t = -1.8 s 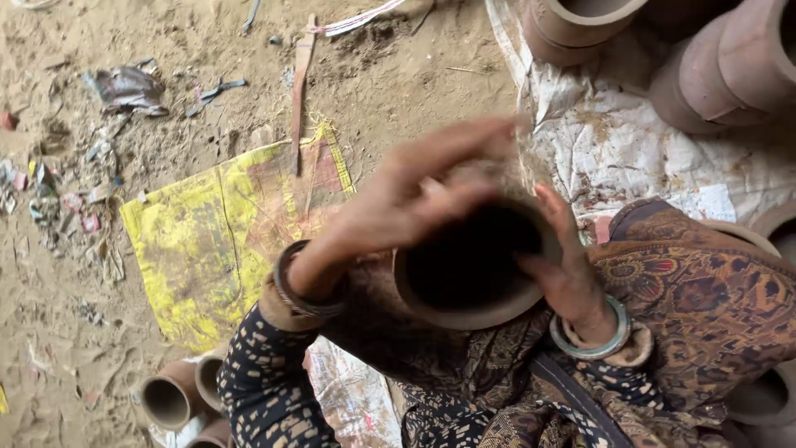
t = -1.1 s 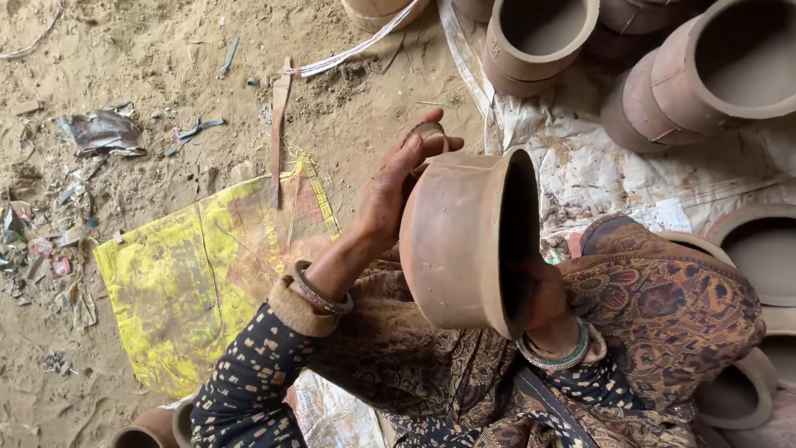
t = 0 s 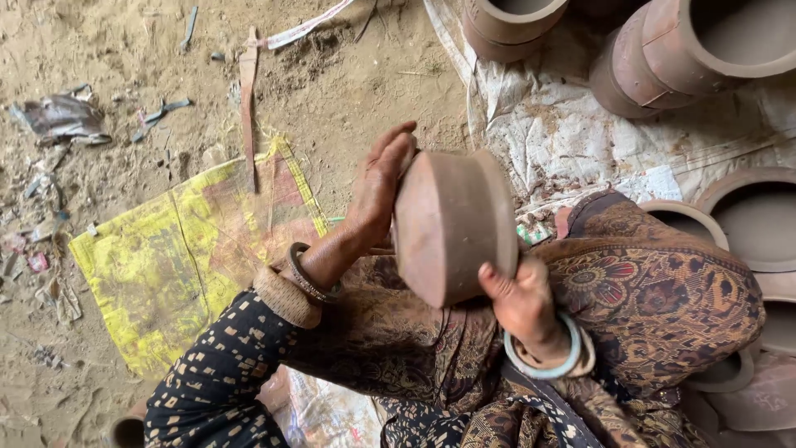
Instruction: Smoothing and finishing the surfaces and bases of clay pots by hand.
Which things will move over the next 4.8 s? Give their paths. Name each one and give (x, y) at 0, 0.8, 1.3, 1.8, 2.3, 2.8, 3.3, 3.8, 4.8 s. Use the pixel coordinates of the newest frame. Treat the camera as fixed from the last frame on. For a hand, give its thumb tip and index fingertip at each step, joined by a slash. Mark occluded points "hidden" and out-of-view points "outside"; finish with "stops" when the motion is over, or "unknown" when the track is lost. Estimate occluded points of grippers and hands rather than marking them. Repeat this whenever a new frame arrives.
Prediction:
smooth brown clay pot: (454, 227) (493, 232) (494, 227) (486, 224) (480, 220) (508, 216) (479, 223) (496, 215) (510, 222)
small ring-shaped scraper: (429, 164) (492, 238) (476, 236) (435, 183) (474, 205) (455, 215) (465, 183) (477, 266) (466, 216)
left hand: (391, 133)/(405, 122) (491, 274)/(506, 219) (473, 268)/(490, 205) (451, 206)/(455, 156) (491, 226)/(474, 186) (467, 244)/(462, 181) (477, 219)/(479, 164) (488, 291)/(493, 237) (483, 250)/(487, 195)
right hand: (492, 286)/(487, 283) (560, 239)/(508, 220) (562, 234)/(515, 211) (546, 232)/(508, 208) (531, 223)/(497, 206) (568, 255)/(551, 219) (531, 258)/(502, 232) (530, 253)/(499, 236) (576, 233)/(549, 208)

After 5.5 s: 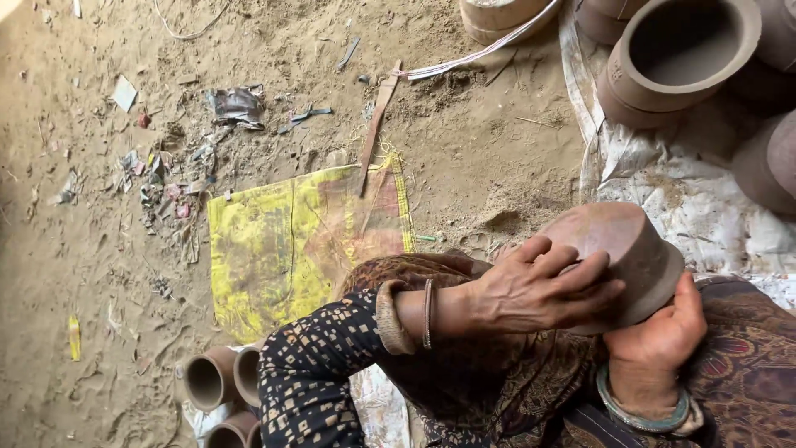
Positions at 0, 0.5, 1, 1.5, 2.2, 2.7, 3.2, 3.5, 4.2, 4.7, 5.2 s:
smooth brown clay pot: (612, 261) (590, 244) outside outside outside outside outside outside outside outside outside
small ring-shaped scraper: (591, 286) (435, 201) (413, 154) (506, 179) (484, 155) (434, 167) (450, 180) (443, 178) (444, 180) (445, 182) (469, 201)
left hand: (570, 309)/(617, 282) (448, 209)/(458, 178) (409, 178)/(427, 150) (504, 195)/(528, 167) (483, 170)/(503, 145) (438, 178)/(452, 159) (451, 193)/(463, 168) (444, 189)/(455, 166) (447, 195)/(458, 172) (449, 196)/(456, 171) (473, 219)/(482, 190)
right hand: (690, 275)/(653, 236) (775, 354)/(751, 300) outside outside outside outside outside outside outside outside outside

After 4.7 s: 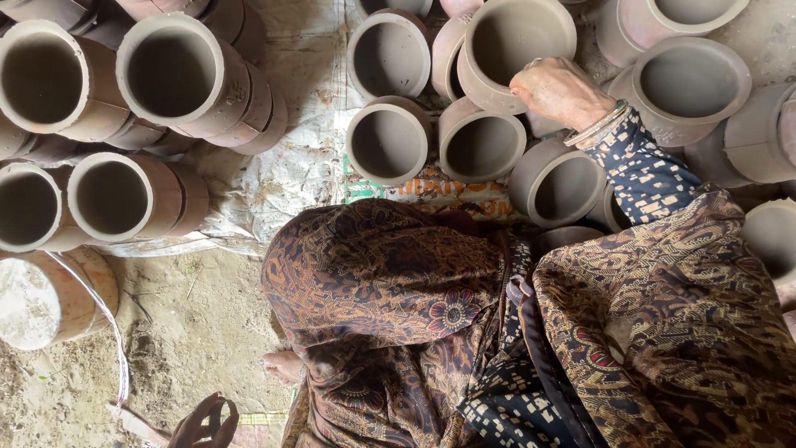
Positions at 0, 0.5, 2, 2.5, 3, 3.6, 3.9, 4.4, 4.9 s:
reddish clay pot with embossed mark: (180, 75) (180, 75) (180, 75) (158, 56) (148, 148) (226, 383) (222, 379) (240, 360) (235, 347)
small ring-shaped scraper: (219, 416) (215, 426) hidden hidden hidden outside outside outside outside
right hand: (519, 89)/(515, 91) (508, 91)/(505, 89) (145, 263)/(147, 257) (163, 139)/(165, 106) (125, 165)/(134, 152) (229, 419)/(236, 407) (230, 421)/(236, 409) (242, 398)/(249, 391) (232, 384)/(236, 372)

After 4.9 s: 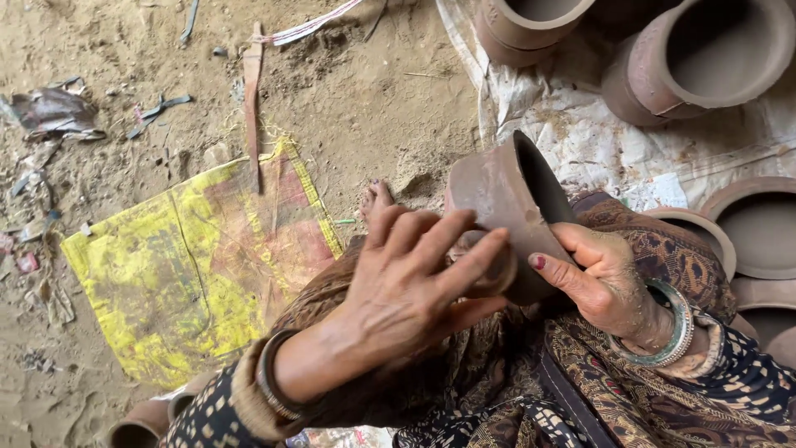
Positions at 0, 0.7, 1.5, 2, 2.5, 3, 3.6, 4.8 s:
reddish clay pot with embossed mark: (512, 218) (513, 223) (508, 214) (459, 207) (449, 249) (454, 239) (457, 235) (503, 225)
small ring-shaped scraper: (483, 263) (491, 264) (478, 259) (437, 220) (394, 179) (449, 274) (448, 266) (427, 264)
left hand: (497, 305)/(500, 228) (505, 309)/(515, 245) (492, 297)/(500, 243) (353, 151)/(384, 165) (399, 199)/(366, 131) (472, 315)/(472, 239) (466, 312)/(467, 235) (444, 303)/(443, 233)
right hand: (540, 261)/(530, 249) (586, 228)/(557, 217) (584, 219)/(554, 202) (525, 289)/(531, 246) (503, 268)/(488, 259) (483, 310)/(485, 304) (483, 308)/(478, 297) (563, 264)/(547, 242)

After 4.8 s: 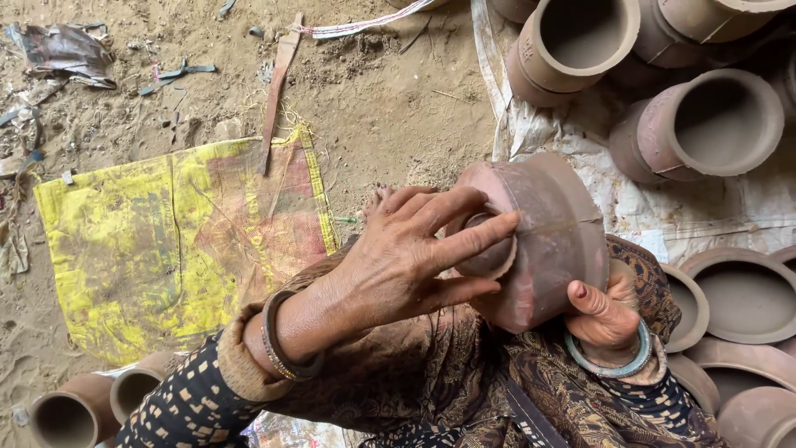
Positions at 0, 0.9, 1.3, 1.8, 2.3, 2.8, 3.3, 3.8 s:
reddish clay pot with embossed mark: (529, 239) (538, 200) (541, 181) (561, 173) (562, 218) (549, 219) (612, 177) (561, 195)
small ring-shaped scraper: (484, 245) (459, 162) (475, 179) (511, 214) (430, 160) (456, 187) (505, 201) (551, 233)
left hand: (487, 287)/(512, 216) (469, 160)/(461, 134) (502, 186)/(483, 139) (532, 253)/(538, 186) (444, 203)/(445, 131) (452, 233)/(488, 168) (520, 206)/(505, 175) (562, 274)/(584, 208)
right hand: (581, 283)/(569, 261) (579, 248)/(575, 237) (569, 215)/(561, 195) (651, 186)/(618, 147) (644, 206)/(607, 177) (656, 217)/(620, 182) (664, 228)/(661, 176) (641, 199)/(603, 164)

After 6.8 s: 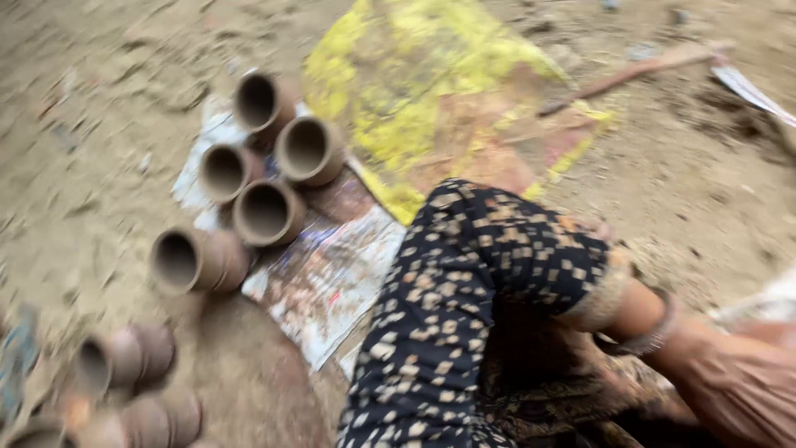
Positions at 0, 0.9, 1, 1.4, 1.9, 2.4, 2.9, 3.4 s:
right hand: (777, 259)/(720, 214) outside outside outside outside outside outside outside

